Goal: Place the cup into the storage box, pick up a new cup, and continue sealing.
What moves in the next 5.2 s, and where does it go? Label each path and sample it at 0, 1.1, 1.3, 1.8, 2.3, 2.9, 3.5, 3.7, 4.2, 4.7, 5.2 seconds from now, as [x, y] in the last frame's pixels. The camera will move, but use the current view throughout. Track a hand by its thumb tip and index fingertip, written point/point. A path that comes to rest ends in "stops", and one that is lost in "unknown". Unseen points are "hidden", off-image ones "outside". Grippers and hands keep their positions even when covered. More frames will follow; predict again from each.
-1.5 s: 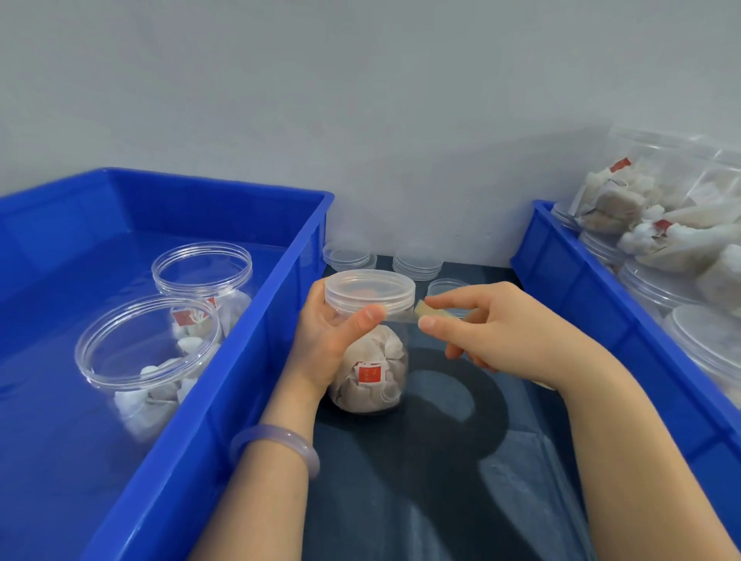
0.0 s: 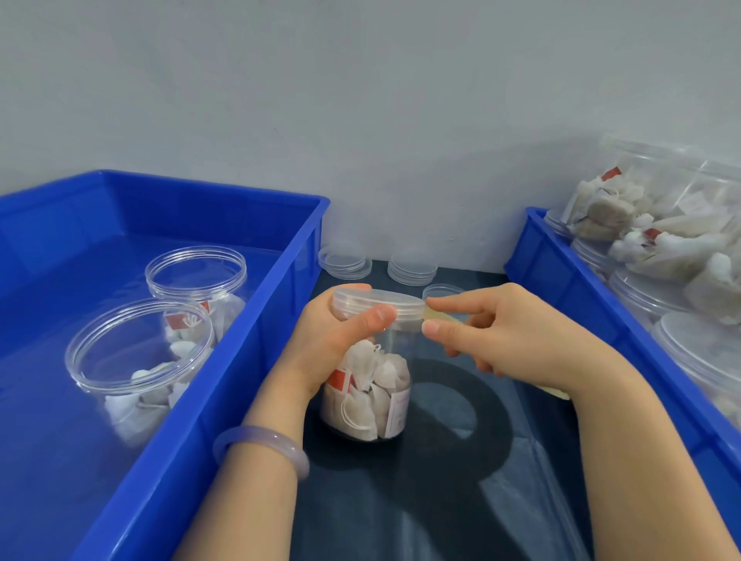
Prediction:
clear plastic jar of white sachets: [369, 365] [374, 367] [374, 366] [366, 368] [369, 365] [363, 367] [362, 358] [355, 357] [366, 363] [359, 357] [365, 365]
yellowish tape roll: [492, 349] [480, 357] [495, 357] [476, 360] [483, 371] [481, 372] [473, 364] [464, 362] [465, 362] [473, 358] [467, 368]
left hand: [391, 317]/[376, 289] [413, 313]/[383, 260] [407, 315]/[379, 259] [397, 329]/[375, 265] [427, 326]/[379, 257] [401, 336]/[374, 258] [418, 319]/[368, 251] [400, 314]/[354, 250] [394, 336]/[374, 269] [406, 327]/[364, 255] [396, 349]/[376, 273]
right hand: [426, 323]/[413, 296] [399, 309]/[400, 276] [426, 321]/[411, 286] [397, 318]/[398, 277] [408, 317]/[407, 282] [400, 325]/[401, 285] [398, 319]/[400, 287] [403, 325]/[392, 287] [395, 327]/[395, 273] [400, 325]/[400, 276] [397, 337]/[382, 296]

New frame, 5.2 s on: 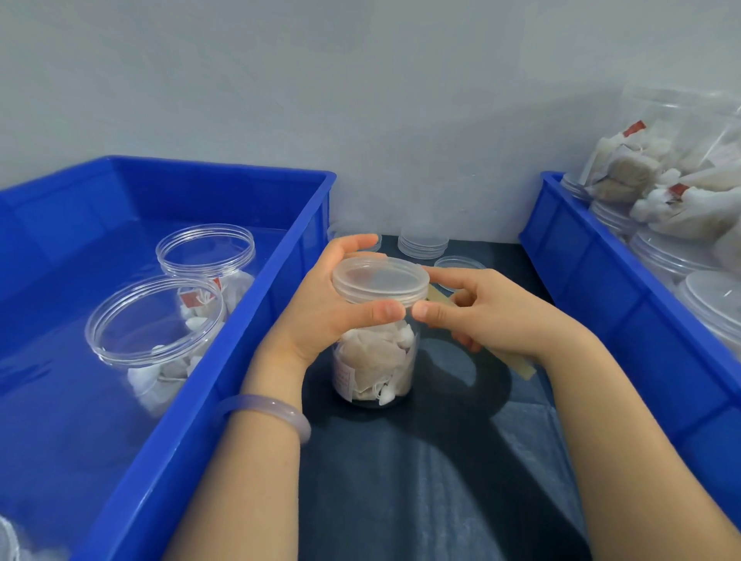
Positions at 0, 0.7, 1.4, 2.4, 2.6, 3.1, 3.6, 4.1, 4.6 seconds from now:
clear plastic jar of white sachets: [376, 334] [377, 330] [371, 347] [366, 347] [367, 347] [386, 345] [391, 341] [380, 336] [381, 336]
yellowish tape roll: [479, 333] [485, 323] [481, 335] [474, 346] [482, 335] [490, 310] [497, 305] [493, 315] [469, 296]
left hand: [407, 316]/[384, 242] [419, 312]/[388, 233] [402, 311]/[410, 289] [423, 344]/[417, 270] [426, 341]/[420, 267] [417, 312]/[418, 279] [417, 308]/[425, 286] [439, 328]/[416, 253] [442, 322]/[429, 269]
right hand: [407, 305]/[391, 265] [411, 299]/[403, 259] [413, 322]/[384, 285] [408, 340]/[412, 305] [413, 332]/[420, 296] [422, 307]/[417, 255] [414, 320]/[446, 300] [427, 306]/[420, 268] [414, 304]/[411, 260]

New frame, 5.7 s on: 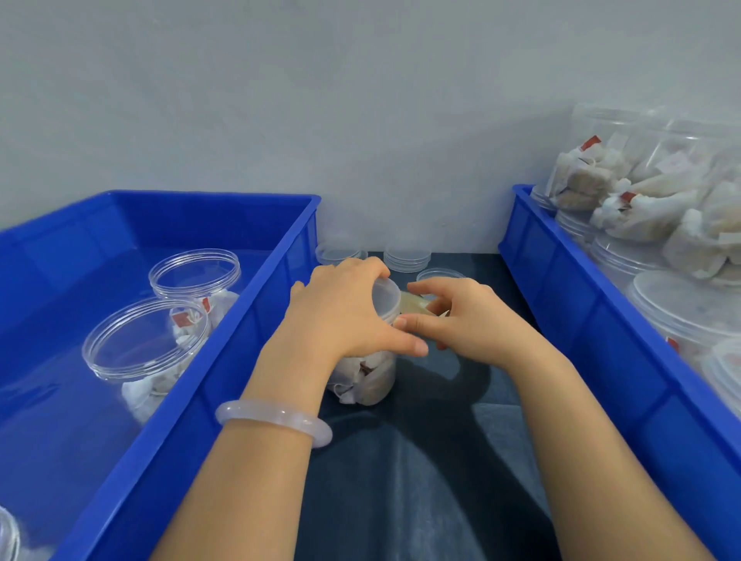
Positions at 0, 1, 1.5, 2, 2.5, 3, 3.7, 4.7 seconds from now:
clear plastic jar of white sachets: [368, 353] [372, 355] [382, 349] [380, 343] [379, 336] [377, 330] [368, 328] [368, 328]
yellowish tape roll: [446, 319] [450, 319] [465, 348] [468, 374] [396, 387] [456, 376] [441, 378] [441, 378]
left hand: [424, 343]/[392, 270] [398, 308]/[399, 290] [400, 299]/[404, 285] [401, 302]/[406, 283] [386, 288]/[388, 270] [427, 270]/[395, 225] [306, 288]/[351, 286] [301, 294]/[348, 288]
right hand: [392, 317]/[403, 281] [408, 306]/[400, 288] [416, 323]/[408, 333] [419, 327]/[418, 340] [381, 365]/[386, 370] [400, 389]/[412, 351] [397, 322]/[401, 293] [415, 311]/[411, 317]

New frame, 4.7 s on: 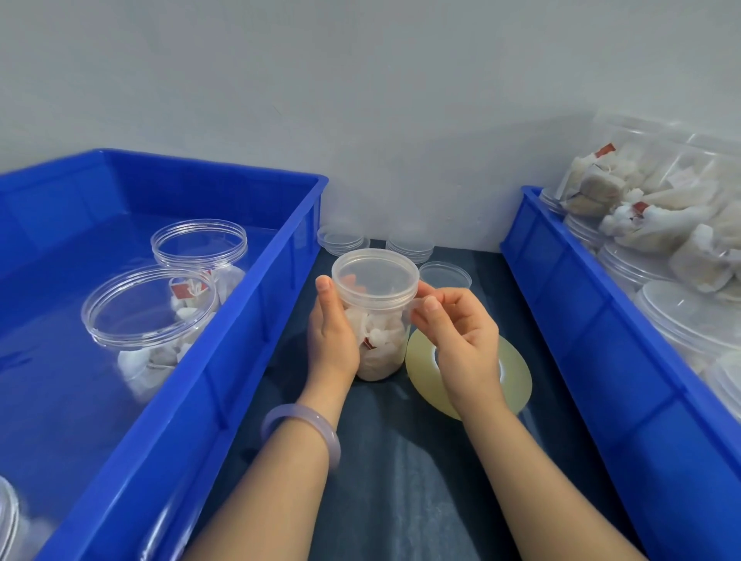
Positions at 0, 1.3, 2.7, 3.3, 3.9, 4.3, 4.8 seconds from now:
clear plastic jar of white sachets: [376, 315] [383, 325] [392, 320] [390, 320] [382, 334] [388, 325] [394, 325]
left hand: [314, 274]/[355, 272] [319, 278]/[374, 282] [344, 266]/[361, 258] [332, 253]/[380, 261] [352, 236]/[386, 250] [368, 232]/[387, 244] [364, 243]/[379, 248]
right hand: [425, 302]/[421, 307] [455, 237]/[413, 251] [448, 232]/[393, 253] [432, 237]/[390, 256] [432, 220]/[396, 241] [429, 240]/[399, 254] [410, 239]/[396, 254]

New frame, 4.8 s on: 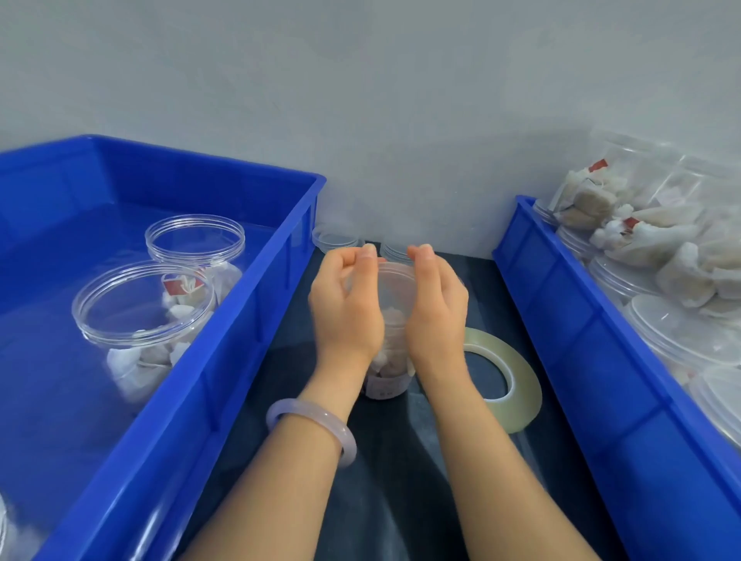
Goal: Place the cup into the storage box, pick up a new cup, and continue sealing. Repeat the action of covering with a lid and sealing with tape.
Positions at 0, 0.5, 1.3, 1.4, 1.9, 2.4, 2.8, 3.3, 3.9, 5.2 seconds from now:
clear plastic jar of white sachets: [393, 330] [382, 333] [387, 327] [388, 327] [384, 328] [673, 253] outside outside hidden hidden
clear plastic jar of white sachets: [199, 270] [199, 270] [199, 270] [199, 270] [199, 270] [199, 270] [199, 270] [199, 270] [199, 270] [386, 302]
left hand: [366, 246]/[380, 251] [349, 223]/[370, 234] [381, 248]/[388, 244] [364, 255]/[377, 258] [366, 284]/[376, 264] [685, 85]/[736, 114] outside outside [532, 185]/[532, 146] [421, 282]/[379, 213]
right hand: [411, 244]/[396, 258] [429, 236]/[393, 241] [417, 260]/[394, 262] [418, 272]/[399, 251] [414, 285]/[408, 247] outside outside outside [690, 112]/[674, 114] [399, 329]/[393, 304]

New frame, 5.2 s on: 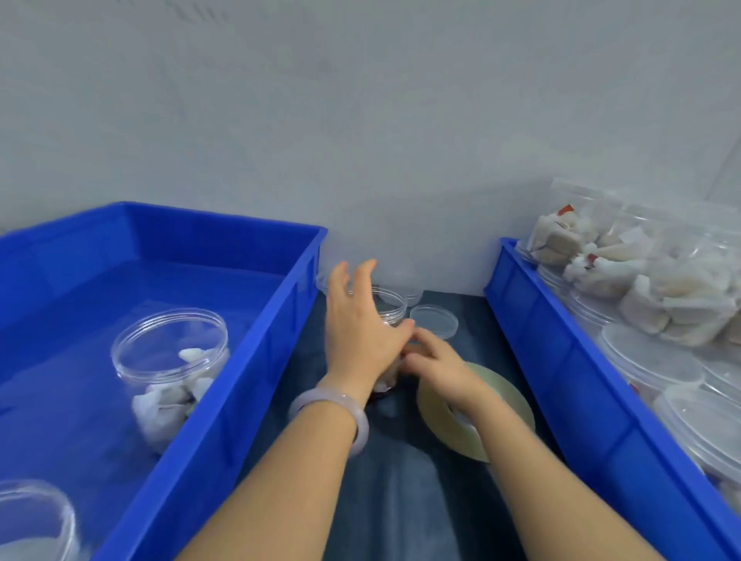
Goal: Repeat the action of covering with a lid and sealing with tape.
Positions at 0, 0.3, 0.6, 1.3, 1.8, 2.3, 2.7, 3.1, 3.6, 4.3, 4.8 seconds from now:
clear plastic jar of white sachets: [382, 340] [372, 335] [370, 335] [382, 353] [384, 357] [383, 358] [385, 373] [383, 360] [381, 354] [376, 345] [366, 338]
clear round plastic lid: [433, 322] [433, 321] [433, 299] [375, 310] [378, 305] [371, 314] [374, 314] [378, 314] [376, 315] [376, 313] [365, 309]
left hand: [413, 321]/[374, 261] [406, 334]/[358, 274] [407, 333]/[344, 277] [414, 345]/[371, 301] [412, 350]/[368, 304] [407, 352]/[366, 308] [405, 347]/[378, 317] [414, 348]/[387, 313] unknown
right hand: [397, 365]/[390, 342] [420, 318]/[467, 312] [416, 323]/[455, 271] [345, 326]/[339, 286] [352, 305]/[344, 268] [346, 330]/[326, 301] [341, 322]/[362, 281] [346, 323]/[377, 294] [334, 319]/[373, 292] [411, 296]/[410, 307] [412, 316]/[413, 313]

